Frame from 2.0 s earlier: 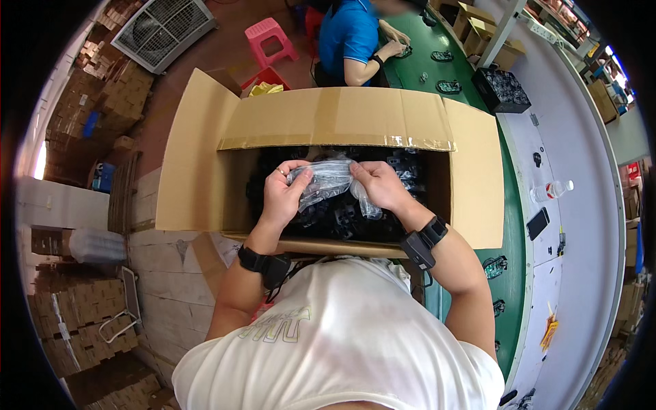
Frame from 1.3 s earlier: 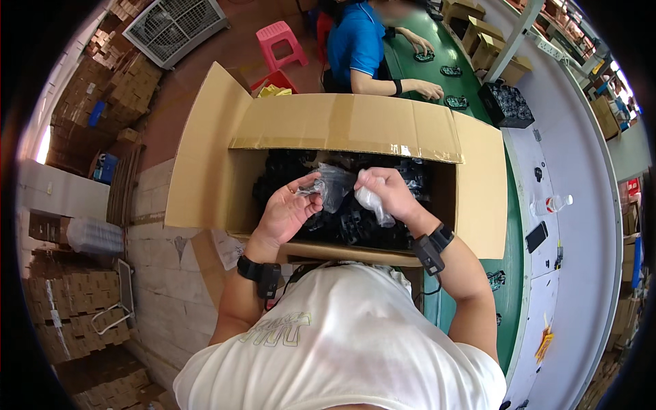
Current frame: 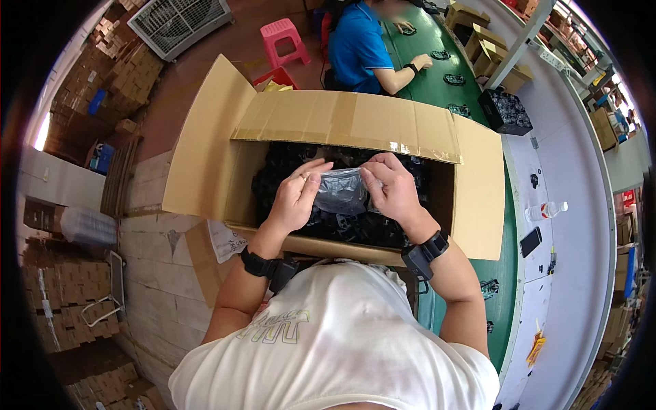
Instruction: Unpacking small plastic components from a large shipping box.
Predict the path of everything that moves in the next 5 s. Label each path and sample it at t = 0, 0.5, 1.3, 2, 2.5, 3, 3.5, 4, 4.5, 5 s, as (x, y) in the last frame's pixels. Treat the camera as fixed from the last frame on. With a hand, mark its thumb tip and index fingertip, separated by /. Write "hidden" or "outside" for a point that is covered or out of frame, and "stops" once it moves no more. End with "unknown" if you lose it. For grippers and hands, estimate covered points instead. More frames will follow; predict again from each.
crumpled wad of clear plastic bags: (375, 195) (373, 176) (361, 186) (416, 160) (356, 225) (359, 216) (361, 206) (364, 194) (384, 179) (374, 187)
small clear plastic bag: (340, 191) (370, 171) hidden hidden hidden hidden hidden hidden hidden hidden
small clear plastic bag: hidden hidden hidden hidden hidden hidden (357, 173) (326, 179) (349, 186) (325, 186)
left hand: (319, 175)/(325, 158) (373, 197)/(368, 171) (363, 195)/(366, 173) (342, 178)/(349, 162) (356, 196)/(363, 177) (347, 173)/(346, 169) (352, 178)/(351, 169) (329, 178)/(324, 185) (333, 201)/(320, 199) (295, 177)/(299, 173)
right hand: (363, 175)/(361, 172) (383, 156)/(368, 156) (348, 186)/(350, 159) (410, 154)/(411, 148) (360, 239)/(354, 235) (362, 243)/(357, 243) (363, 243)/(358, 243) (352, 189)/(355, 182) (365, 171)/(369, 171) (366, 170)/(369, 171)

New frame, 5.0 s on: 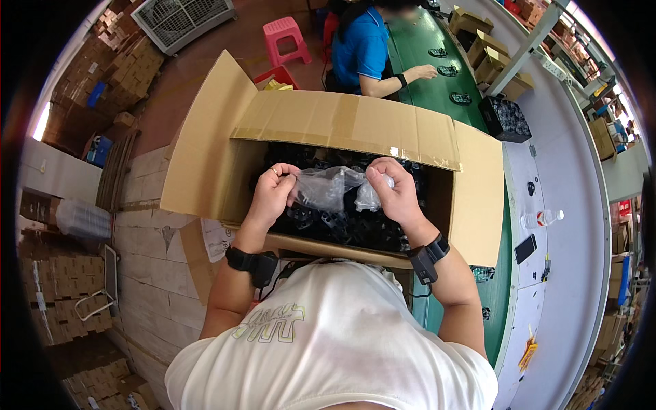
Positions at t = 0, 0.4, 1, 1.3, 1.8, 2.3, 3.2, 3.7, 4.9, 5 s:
crumpled wad of clear plastic bags: (373, 192) (368, 196) (368, 216) (364, 211) (375, 179) (366, 178) (348, 200) (401, 174) (372, 192) (373, 192)
small clear plastic bag: (324, 189) (347, 203) (329, 197) (326, 200) (346, 206) hidden hidden hidden hidden hidden
small clear plastic bag: hidden hidden hidden hidden hidden hidden hidden (354, 169) (340, 186) (342, 184)
left hand: (294, 179)/(299, 174) (354, 204)/(356, 183) (314, 191)/(325, 196) (314, 184)/(324, 185) (333, 201)/(351, 199) (376, 194)/(356, 167) (353, 177)/(362, 174) (351, 174)/(350, 164) (325, 170)/(331, 166) (328, 169)/(331, 164)
right hand: (366, 174)/(369, 176) (352, 192)/(356, 187) (350, 190)/(344, 174) (352, 188)/(345, 185) (371, 168)/(371, 167) (399, 163)/(362, 159) (333, 209)/(341, 172) (397, 164)/(397, 161) (359, 180)/(360, 180) (361, 178)/(362, 179)

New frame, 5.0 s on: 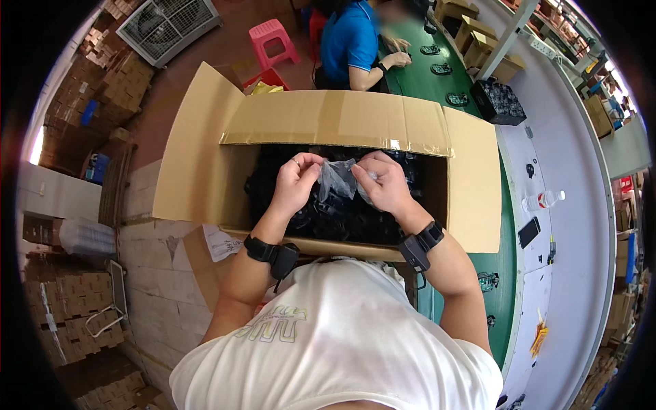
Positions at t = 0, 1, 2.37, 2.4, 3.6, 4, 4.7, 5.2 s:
crumpled wad of clear plastic bags: (367, 184) (375, 170) (352, 165) (351, 165) (403, 165) (432, 226) (421, 227) (422, 224)
left hand: (320, 166)/(323, 160) (317, 186)/(323, 180) (364, 184)/(343, 160) (362, 180)/(340, 154) (365, 176)/(367, 141) (396, 200)/(403, 188) (354, 186)/(341, 174) (360, 183)/(372, 170)
right hand: (354, 172)/(355, 172) (362, 169)/(363, 166) (373, 161)/(352, 150) (374, 164)/(349, 150) (400, 177)/(398, 171) (433, 229)/(432, 225) (421, 230)/(422, 225) (407, 216)/(418, 219)

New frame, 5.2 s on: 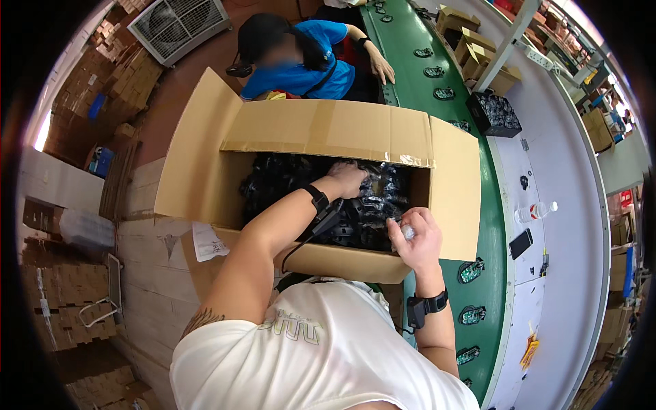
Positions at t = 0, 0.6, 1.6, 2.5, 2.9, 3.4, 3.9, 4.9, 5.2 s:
crumpled wad of clear plastic bags: (407, 232) (376, 206) (369, 203) (361, 188) (367, 187) (338, 181) (341, 191) (364, 203) (366, 199)
small clear plastic bag: (371, 182) (361, 175) (347, 184) (347, 169) (334, 195) hidden hidden hidden hidden
left hand: (353, 191)/(365, 179) (352, 185)/(348, 176) (332, 186)/(332, 176) (329, 168)/(331, 160) (329, 167)/(337, 172) (352, 195)/(348, 165) (343, 200)/(348, 186) (351, 188)/(351, 177) (352, 176)/(359, 172)
right hand: (393, 224)/(403, 226) (373, 189)/(382, 184) (368, 183)/(371, 191) (367, 174)/(369, 170) (370, 169)/(372, 171) (344, 184)/(341, 164) (325, 191)/(329, 171) (349, 195)/(362, 192) (357, 185)/(362, 184)

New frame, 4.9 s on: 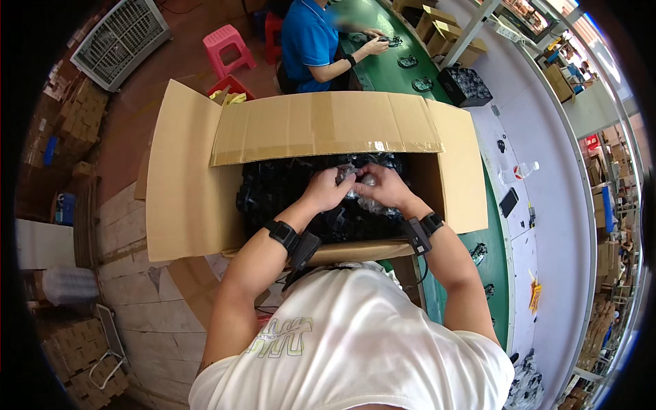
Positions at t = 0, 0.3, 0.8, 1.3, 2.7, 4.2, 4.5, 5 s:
crumpled wad of clear plastic bags: (369, 193) (370, 189) (371, 192) (377, 191) (386, 174) (349, 171) (358, 183) (357, 186)
small clear plastic bag: (346, 176) (349, 172) (351, 170) (350, 167) (360, 168) (356, 198) hidden hidden
left hand: (354, 180)/(348, 169) (356, 169)/(359, 163) (358, 183)/(357, 177) (349, 167)/(336, 151) (344, 162)/(346, 156) (365, 180)/(359, 164) (362, 192)/(365, 174) (362, 195)/(365, 176)
right hand: (354, 188)/(362, 182) (360, 177)/(362, 175) (364, 182)/(363, 179) (368, 171)/(374, 173) (382, 162)/(383, 157) (375, 172)/(347, 152) (363, 168)/(348, 156) (356, 183)/(344, 162)

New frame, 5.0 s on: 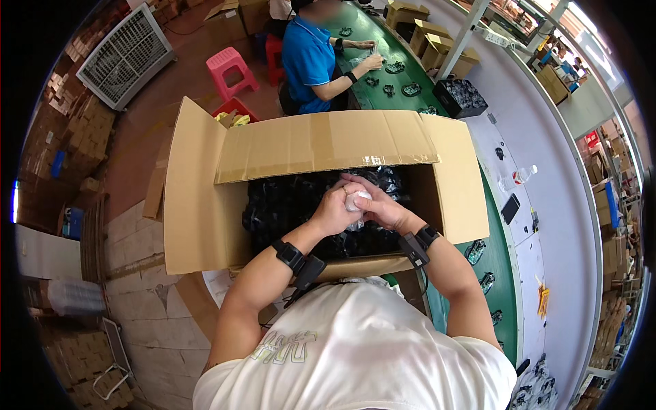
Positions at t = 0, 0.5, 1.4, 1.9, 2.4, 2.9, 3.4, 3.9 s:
crumpled wad of clear plastic bags: (357, 201) (368, 183) (407, 219) (365, 189) (368, 194) (369, 194) (380, 188) (384, 176)
small clear plastic bag: hidden hidden (376, 186) (350, 186) (342, 194) (346, 196) (351, 188) (349, 186)
left hand: (362, 210)/(364, 191) (358, 200)/(353, 166) (366, 196)/(369, 194) (350, 186)/(354, 178) (339, 183)/(335, 186) (343, 194)/(334, 190) (333, 186)/(334, 174) (330, 183)/(331, 174)
right hand: (355, 198)/(344, 179) (364, 190)/(357, 176) (396, 216)/(403, 217) (353, 195)/(356, 184) (352, 196)/(355, 190) (355, 192)/(355, 190) (370, 178)/(368, 175) (369, 180)/(368, 176)

